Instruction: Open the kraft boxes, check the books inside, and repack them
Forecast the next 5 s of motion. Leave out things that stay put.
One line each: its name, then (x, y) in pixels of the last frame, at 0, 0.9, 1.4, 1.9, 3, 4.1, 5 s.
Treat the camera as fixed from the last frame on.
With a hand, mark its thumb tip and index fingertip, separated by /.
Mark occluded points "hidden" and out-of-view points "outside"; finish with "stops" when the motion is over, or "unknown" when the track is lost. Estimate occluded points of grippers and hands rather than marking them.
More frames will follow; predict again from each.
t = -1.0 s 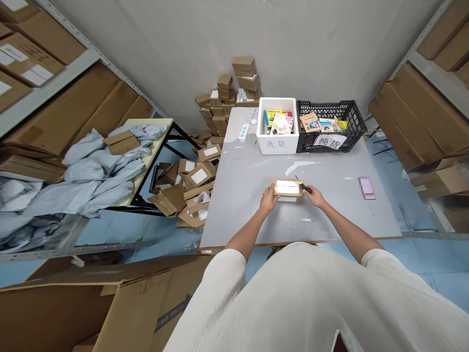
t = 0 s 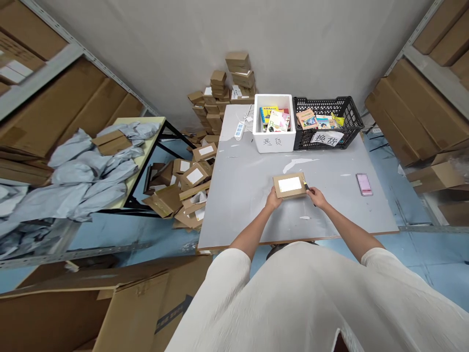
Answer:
black and yellow utility knife: (307, 188) (307, 176) (292, 186) (290, 186) (298, 187) (322, 187) (314, 188)
left hand: (283, 197)/(278, 186) (281, 191)/(277, 180) (281, 190)/(280, 181) (283, 190)/(281, 181) (280, 192)/(283, 179) (300, 197)/(301, 191) (298, 198)/(301, 191)
right hand: (306, 190)/(307, 191) (309, 181)/(307, 180) (294, 189)/(292, 189) (293, 188)/(291, 188) (299, 188)/(300, 189) (327, 190)/(324, 191) (321, 187)/(317, 189)

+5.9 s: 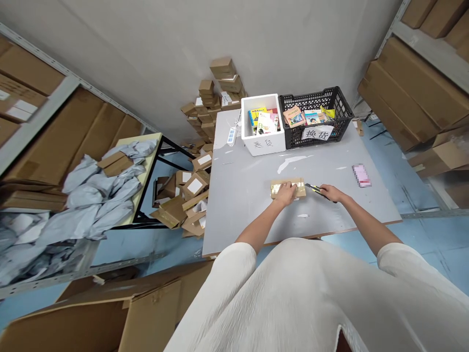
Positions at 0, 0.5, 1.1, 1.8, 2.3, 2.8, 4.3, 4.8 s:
black and yellow utility knife: (316, 189) (316, 191) (313, 191) (315, 181) (293, 180) (302, 185) stops
left hand: (294, 197)/(297, 187) (292, 188)/(295, 182) (292, 187)/(295, 179) (294, 188)/(295, 180) (284, 196)/(284, 188) (284, 188)/(281, 183) (290, 200)/(293, 191) (290, 199)/(293, 191)
right hand: (320, 191)/(318, 193) (318, 194)/(313, 189) (316, 194)/(311, 188) (317, 185)/(316, 179) (296, 184)/(295, 181) (300, 187)/(301, 187) (312, 189)/(311, 189) (308, 188)/(308, 191)

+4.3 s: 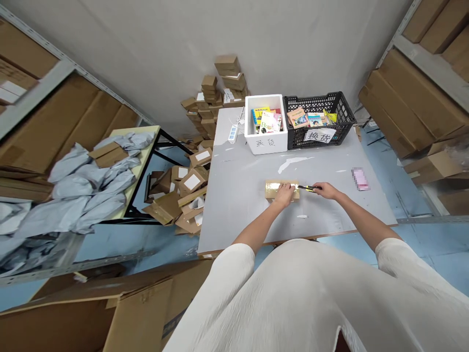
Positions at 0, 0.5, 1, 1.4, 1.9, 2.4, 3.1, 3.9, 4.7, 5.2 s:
black and yellow utility knife: (310, 188) (309, 188) (311, 192) (311, 187) (306, 192) (308, 189) (322, 185) (323, 180) (301, 199) (301, 199)
left hand: (291, 200)/(294, 191) (290, 199)/(293, 192) (291, 198)/(294, 190) (287, 189)/(291, 181) (287, 189)/(292, 182) (287, 190)/(292, 181) (289, 193)/(290, 185) (279, 197)/(277, 186) (277, 194)/(264, 178) (275, 198)/(273, 191)
right hand: (313, 190)/(312, 190) (309, 189)/(309, 192) (311, 195)/(314, 197) (313, 190)/(311, 191) (311, 197)/(307, 191) (313, 194)/(310, 188) (321, 194)/(321, 189) (309, 191)/(309, 188) (301, 189)/(301, 180) (297, 182)/(295, 177)

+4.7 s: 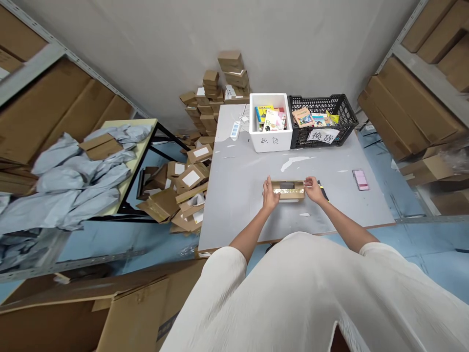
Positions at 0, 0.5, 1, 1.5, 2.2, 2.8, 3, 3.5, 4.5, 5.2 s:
translucent white wrapping sleeve: hidden (286, 190) (286, 190) (286, 190) (286, 190) (286, 190) (286, 190) (277, 194) (275, 192) (284, 188)
left hand: (281, 191)/(269, 176) (278, 195)/(277, 188) (275, 194)/(277, 195) (279, 205)/(283, 196) (279, 204)/(275, 181) stops

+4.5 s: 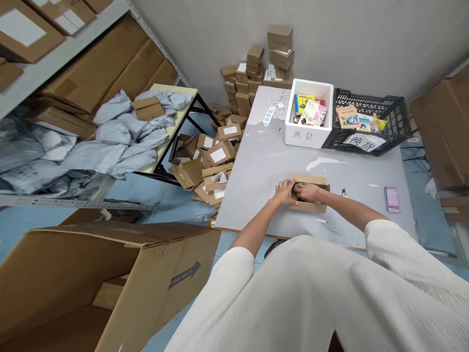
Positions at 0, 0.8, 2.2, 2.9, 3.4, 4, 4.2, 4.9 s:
small kraft box: (309, 194) (310, 194) (298, 185) (298, 179) (295, 165) (294, 156) stops
translucent white wrapping sleeve: (298, 192) (313, 192) (334, 195) (324, 196) (324, 196) (324, 196) (324, 196) (326, 201)
left hand: (297, 205)/(297, 180) (297, 206)/(297, 178) (289, 195)/(289, 179) (284, 193)/(286, 192) (280, 177)/(284, 178) (280, 167)/(283, 166) (286, 171)/(290, 166) (316, 203)/(318, 196)
right hand: (302, 197)/(301, 199) (313, 195)/(309, 198) (329, 199)/(330, 190) (314, 193)/(311, 187) (314, 178)/(310, 178) (311, 166)/(308, 165) (316, 170)/(312, 167) (332, 201)/(330, 195)

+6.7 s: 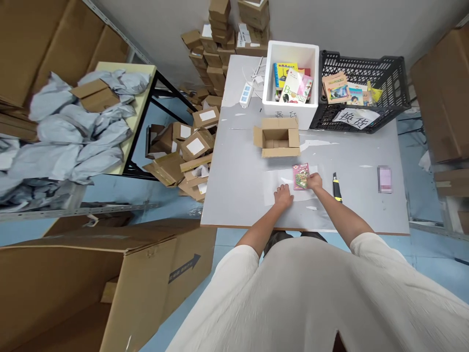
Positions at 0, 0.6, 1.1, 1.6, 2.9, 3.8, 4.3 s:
translucent white wrapping sleeve: (281, 185) (292, 181) (288, 178) (289, 174) (277, 138) stops
small pink book: (301, 177) (314, 182) stops
left hand: (292, 195)/(289, 188) (308, 186)/(301, 178) (286, 182)/(289, 181) (283, 175)/(286, 175) (271, 164)/(273, 158) (303, 187)/(306, 181) (310, 198)/(305, 185)
right hand: (307, 178)/(309, 177) (322, 186)/(322, 184) (320, 184)/(321, 183) (295, 179)/(296, 174) (281, 152)/(273, 150) (320, 187)/(316, 182) (316, 193)/(315, 185)

